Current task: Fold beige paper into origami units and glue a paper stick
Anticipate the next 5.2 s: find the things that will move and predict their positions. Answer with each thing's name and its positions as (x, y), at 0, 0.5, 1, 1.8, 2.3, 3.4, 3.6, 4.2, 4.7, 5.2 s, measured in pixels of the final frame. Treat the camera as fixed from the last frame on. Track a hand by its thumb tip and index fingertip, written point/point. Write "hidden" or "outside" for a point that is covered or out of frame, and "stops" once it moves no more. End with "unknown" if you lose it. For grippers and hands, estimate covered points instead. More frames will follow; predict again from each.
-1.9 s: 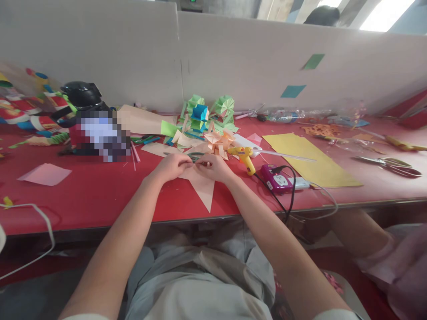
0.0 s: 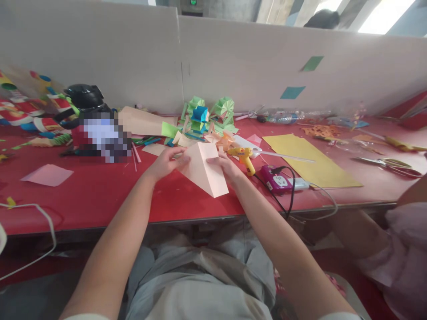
beige paper sheet: (204, 168) (189, 186) (191, 190) (190, 190) (189, 191) (190, 185) (190, 184) (191, 183) (191, 180) (190, 176)
left hand: (191, 157)/(191, 155) (182, 172)/(179, 173) (188, 173)/(185, 171) (191, 172)/(187, 170) unknown
right hand: (206, 161)/(202, 158) (193, 168)/(201, 171) (197, 174)/(200, 171) (196, 175)/(200, 171) (194, 176)/(200, 171) (199, 171)/(204, 164) (197, 173)/(206, 166) stops

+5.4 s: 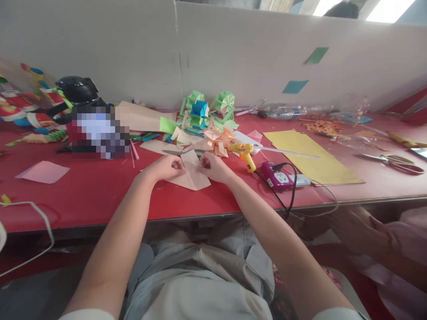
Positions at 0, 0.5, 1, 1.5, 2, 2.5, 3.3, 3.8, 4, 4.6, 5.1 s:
beige paper sheet: (190, 174) (190, 174) (189, 171) (189, 172) (189, 172) (191, 172) (191, 172) (192, 172) (192, 171) (183, 178) (176, 172)
beige paper strip: hidden hidden hidden hidden hidden hidden hidden hidden hidden (195, 157) (193, 146)
left hand: (188, 174)/(182, 172) (187, 173)/(181, 172) (186, 171)/(180, 170) (186, 170)/(181, 170) (188, 173)/(181, 171) (188, 175)/(182, 172) (190, 179)/(183, 174) (190, 183)/(182, 173) (190, 183)/(182, 173) (191, 173)/(182, 170) (180, 168)/(170, 160)
right hand: (198, 169)/(203, 165) (198, 167)/(203, 164) (199, 167)/(203, 163) (198, 168)/(203, 164) (199, 170)/(203, 164) (195, 173)/(205, 164) (197, 176)/(205, 167) (201, 178)/(204, 170) (202, 179)/(205, 171) (204, 172)/(207, 168) (198, 154)/(194, 151)

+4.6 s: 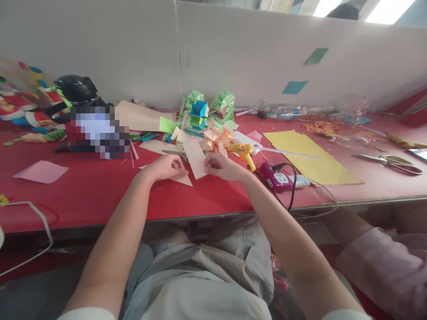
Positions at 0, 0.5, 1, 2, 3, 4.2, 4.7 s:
beige paper sheet: (182, 179) (175, 172) (177, 162) (188, 145) (187, 159) (192, 164) (189, 168)
beige paper strip: (195, 157) (192, 146) (194, 146) hidden hidden hidden hidden
left hand: (190, 173)/(181, 170) (180, 169)/(170, 160) (178, 157)/(172, 154) (179, 142)/(168, 131) (181, 152)/(181, 149) (196, 156)/(195, 148) (196, 155)/(191, 147)
right hand: (204, 172)/(207, 168) (197, 154)/(194, 151) (189, 162)/(190, 164) (196, 150)/(212, 158) (202, 151)/(200, 149) (194, 155)/(201, 163) (194, 153)/(203, 163)

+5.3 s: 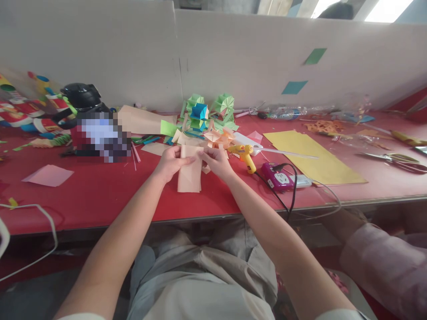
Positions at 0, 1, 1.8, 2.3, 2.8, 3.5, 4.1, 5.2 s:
beige paper sheet: (190, 170) (191, 172) (192, 171) (197, 165) (200, 159) (202, 152) (196, 162) (201, 153)
left hand: (198, 160)/(192, 150) (197, 154)/(190, 150) (189, 144)/(186, 150) (195, 152)/(192, 152) (200, 155)/(196, 157) (201, 154)/(189, 164) (193, 149)/(190, 154) (195, 152)/(186, 163)
right hand: (198, 150)/(203, 161) (198, 150)/(201, 159) (200, 149)/(202, 157) (206, 144)/(208, 152) (213, 139)/(212, 148) (218, 137)/(215, 142) (208, 143)/(208, 149) (216, 138)/(213, 143)

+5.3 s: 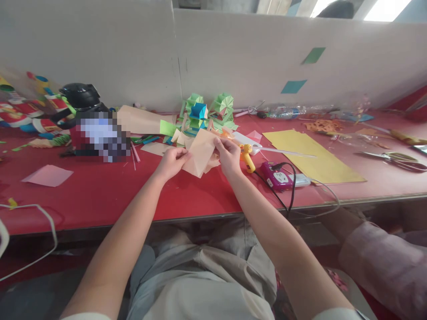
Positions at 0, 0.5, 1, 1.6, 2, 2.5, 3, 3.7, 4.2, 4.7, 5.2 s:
beige paper sheet: (199, 153) (200, 152) (191, 158) (197, 179) (173, 163) (185, 169) (187, 168) (186, 158) (191, 163) stops
left hand: (196, 153)/(189, 160) (191, 153)/(188, 159) (180, 150)/(180, 154) (191, 164)/(192, 168) (166, 152)/(167, 156) (183, 157)/(185, 157) (180, 161)/(180, 162) (180, 154)/(178, 149) (192, 167)/(189, 162) (197, 158)/(194, 156) (192, 150)/(190, 154)
right hand: (215, 137)/(213, 142) (218, 137)/(216, 144) (201, 154)/(204, 156) (196, 167)/(196, 169) (205, 158)/(206, 161) (197, 160)/(196, 163) (199, 158)/(195, 161) (202, 149)/(201, 153) (200, 152)/(201, 154) (201, 150)/(202, 155) (202, 154)/(193, 148)

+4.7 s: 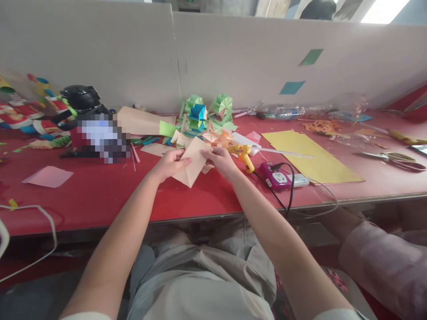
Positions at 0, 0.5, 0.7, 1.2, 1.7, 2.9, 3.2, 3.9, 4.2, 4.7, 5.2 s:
left hand: (196, 159)/(194, 157) (191, 150)/(190, 154) (186, 142)/(192, 152) (193, 154)/(191, 153) (196, 158)/(194, 152) (197, 157)/(194, 154) (196, 158)/(193, 155) (196, 161)/(194, 156) (194, 160)/(191, 155) (199, 158)/(193, 159) (197, 153)/(192, 156)
right hand: (200, 151)/(202, 155) (202, 155)/(192, 149) (203, 155)/(190, 152) (194, 158)/(194, 153) (192, 160)/(197, 160) (194, 157)/(198, 157) (194, 159)/(198, 157) (198, 151)/(202, 160) stops

